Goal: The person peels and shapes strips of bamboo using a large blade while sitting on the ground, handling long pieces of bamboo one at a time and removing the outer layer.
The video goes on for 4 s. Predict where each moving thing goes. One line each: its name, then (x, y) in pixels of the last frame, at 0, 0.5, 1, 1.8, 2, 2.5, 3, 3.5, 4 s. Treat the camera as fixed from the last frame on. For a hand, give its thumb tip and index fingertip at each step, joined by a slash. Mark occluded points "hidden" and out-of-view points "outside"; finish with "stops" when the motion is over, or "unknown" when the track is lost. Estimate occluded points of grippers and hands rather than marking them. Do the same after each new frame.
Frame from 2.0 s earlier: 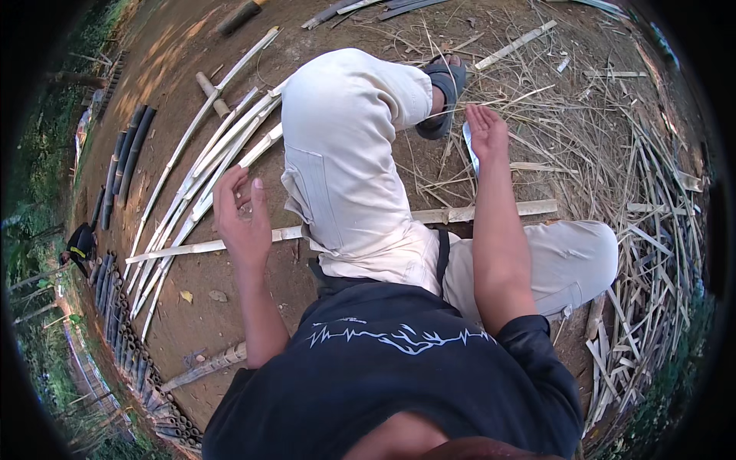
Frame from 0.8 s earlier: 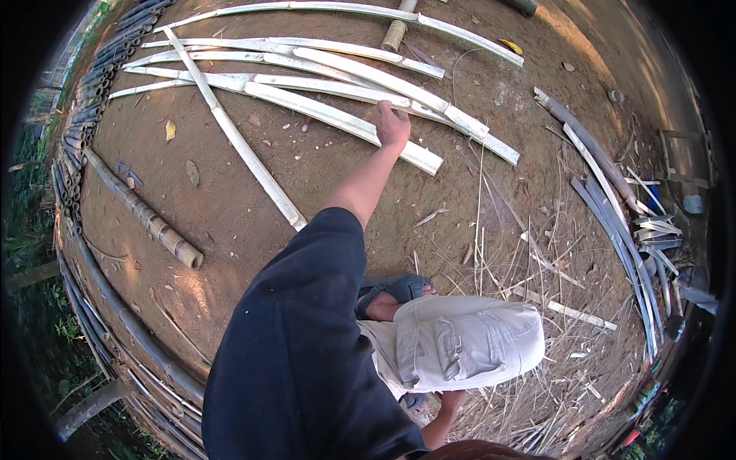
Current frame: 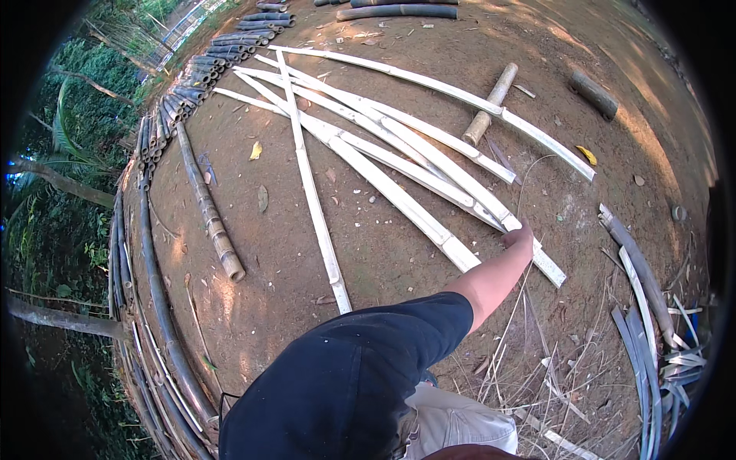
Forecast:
long split bamboo strip: (391, 125) (394, 141) (427, 242) (416, 344) (398, 350) (462, 430) outside outside outside
left hand: (521, 221)/(510, 242) (519, 250)/(519, 258) (536, 428)/(534, 428) (367, 214)/(414, 219) (381, 190)/(406, 212) (479, 383)/(511, 390) outside (347, 205)/(388, 228) (447, 364)/(439, 369)
right hand: (455, 415)/(463, 416) (467, 420)/(475, 419) (537, 402)/(550, 391) outside outside unknown

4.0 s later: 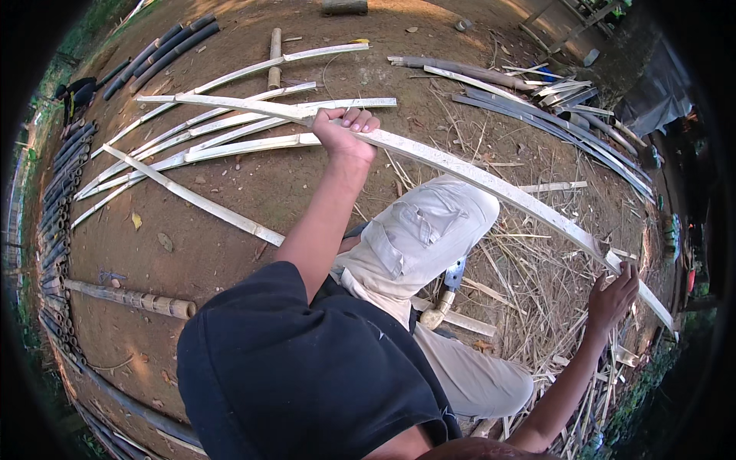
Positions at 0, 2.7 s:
long split bamboo strip: (397, 144) outside
large cleaver with wooden handle: (452, 283) (493, 264)
right hand: (608, 276)/(628, 262) (469, 270)/(467, 271)

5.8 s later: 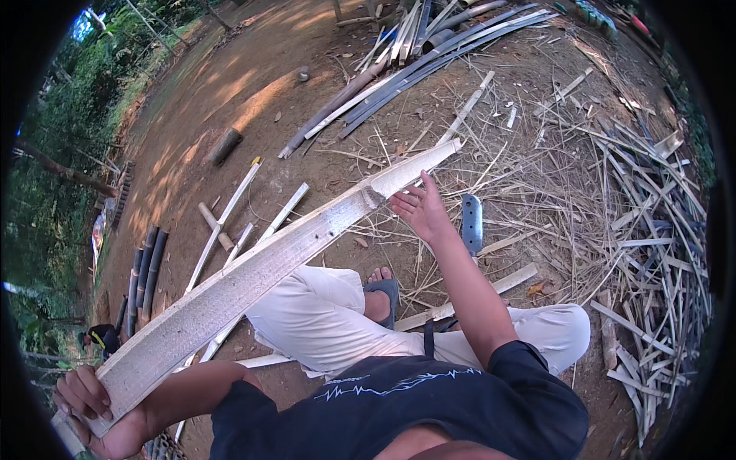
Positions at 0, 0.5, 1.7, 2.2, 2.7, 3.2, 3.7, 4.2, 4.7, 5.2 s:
long split bamboo strip: (161, 343) (223, 361) (419, 217) (410, 259) (404, 269) (380, 261) (378, 259) (343, 308) (354, 262) (355, 250)
large cleaver with wooden handle: (473, 233) (473, 233) (473, 233) (479, 236) (466, 258) (500, 255) (505, 262) (520, 259) (516, 255) (510, 262)
left hand: (79, 421)/(73, 409) (166, 405)/(172, 408) (377, 304)/(364, 296) (370, 286)/(374, 319) (379, 274)/(383, 312) (340, 281)/(360, 312) (331, 304)/(353, 334) (329, 338)/(329, 352) (381, 235)/(364, 214) (370, 246)/(360, 231)
right hand: (422, 170)/(403, 185) (398, 179)/(390, 187) (440, 169)/(437, 175) (467, 274)/(483, 266) (460, 280)/(460, 291) (468, 288)/(471, 293) (477, 282)/(472, 290) (486, 284)/(484, 293) (486, 287)/(486, 295) (484, 292)/(481, 300)

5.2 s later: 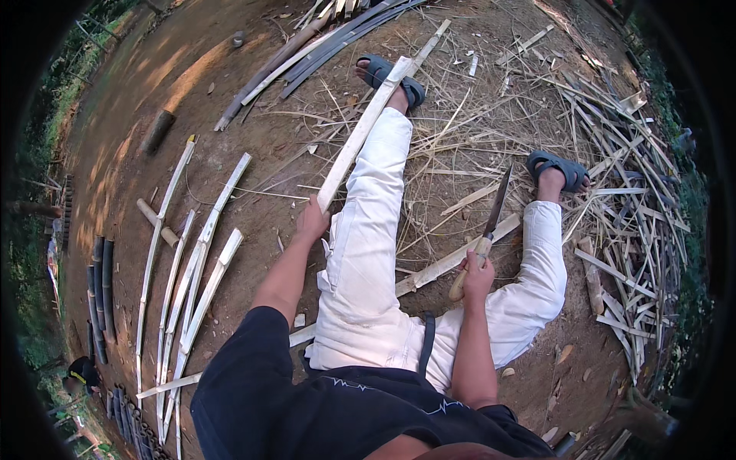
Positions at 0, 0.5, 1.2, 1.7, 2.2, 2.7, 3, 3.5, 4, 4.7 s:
long split bamboo strip: (313, 221) (350, 273) (361, 228) (392, 257) (381, 235) (389, 246) (393, 248) (393, 245) (382, 245) (387, 243)
large cleaver with wooden handle: (496, 215) (508, 207) (414, 218) (426, 237) (439, 203) (457, 186) (460, 194) (516, 149) (476, 195) (448, 196)
left hand: (328, 213)/(316, 198) (346, 301)/(351, 298) (386, 228)/(367, 213) (398, 271)/(385, 235) (385, 252)/(372, 225) (403, 252)/(380, 231) (404, 258)/(383, 236) (403, 258)/(381, 236) (391, 253)/(373, 236) (393, 250)/(391, 252)
right hand: (470, 249)/(467, 259) (488, 271)/(500, 258) (445, 262)/(455, 241) (467, 281)/(483, 266) (480, 230)/(492, 222) (502, 200)/(511, 192) (508, 205)/(517, 197) (534, 187)/(542, 183) (497, 240)/(508, 233) (497, 202)/(501, 194)

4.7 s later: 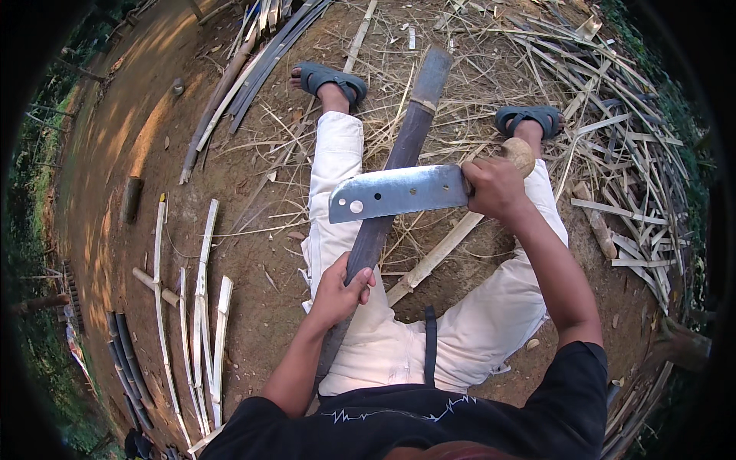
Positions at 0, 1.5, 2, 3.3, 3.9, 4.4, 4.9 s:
long split bamboo strip: (361, 260) (355, 278) (349, 273) (352, 276) (348, 266) (352, 266) (358, 265)
large cleaver with wooden handle: (414, 191) (511, 79) (460, 97) (501, 118) (487, 144) (415, 173) (416, 183)
left hand: (369, 266)/(369, 267) (362, 294)/(346, 272) (361, 286)/(334, 269) (362, 287)/(339, 269) (362, 272)/(347, 261) (362, 277)/(345, 264) (363, 279)/(346, 265)
right hand: (471, 180)/(474, 170) (523, 120)/(528, 113) (445, 137)/(458, 149) (438, 140)/(456, 144) (478, 190)/(493, 188) (468, 191)/(470, 182) (469, 177)/(471, 170)

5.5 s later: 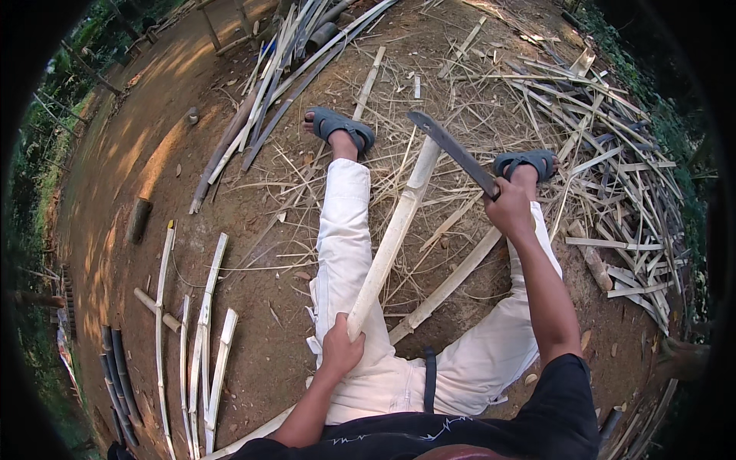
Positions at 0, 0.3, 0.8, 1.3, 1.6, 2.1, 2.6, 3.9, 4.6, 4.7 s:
long split bamboo strip: (359, 313) (351, 287) (359, 309) (332, 341) (334, 337) (337, 335) (330, 341) (371, 316) (334, 335) (337, 331)
large cleaver with wooden handle: (465, 162) (409, 242) (415, 254) (373, 293) (431, 176) (411, 199) (441, 180) (445, 198) (432, 241) (409, 266)
left hand: (361, 335)/(347, 322) (359, 306)/(354, 304) (382, 319)/(342, 280) (330, 382)/(311, 374) (325, 377)/(316, 387) (322, 375)/(318, 389) (314, 361)/(319, 385) (289, 329)/(305, 331) (338, 364)/(316, 366) (344, 356)/(321, 358)
right hand: (488, 193)/(494, 191) (438, 269)/(445, 264) (442, 287)/(450, 280) (423, 293)/(424, 283) (466, 210)/(472, 203) (462, 200)/(463, 191) (469, 214)/(475, 207) (412, 222)/(408, 223) (446, 283)/(456, 277) (451, 293)/(456, 284)

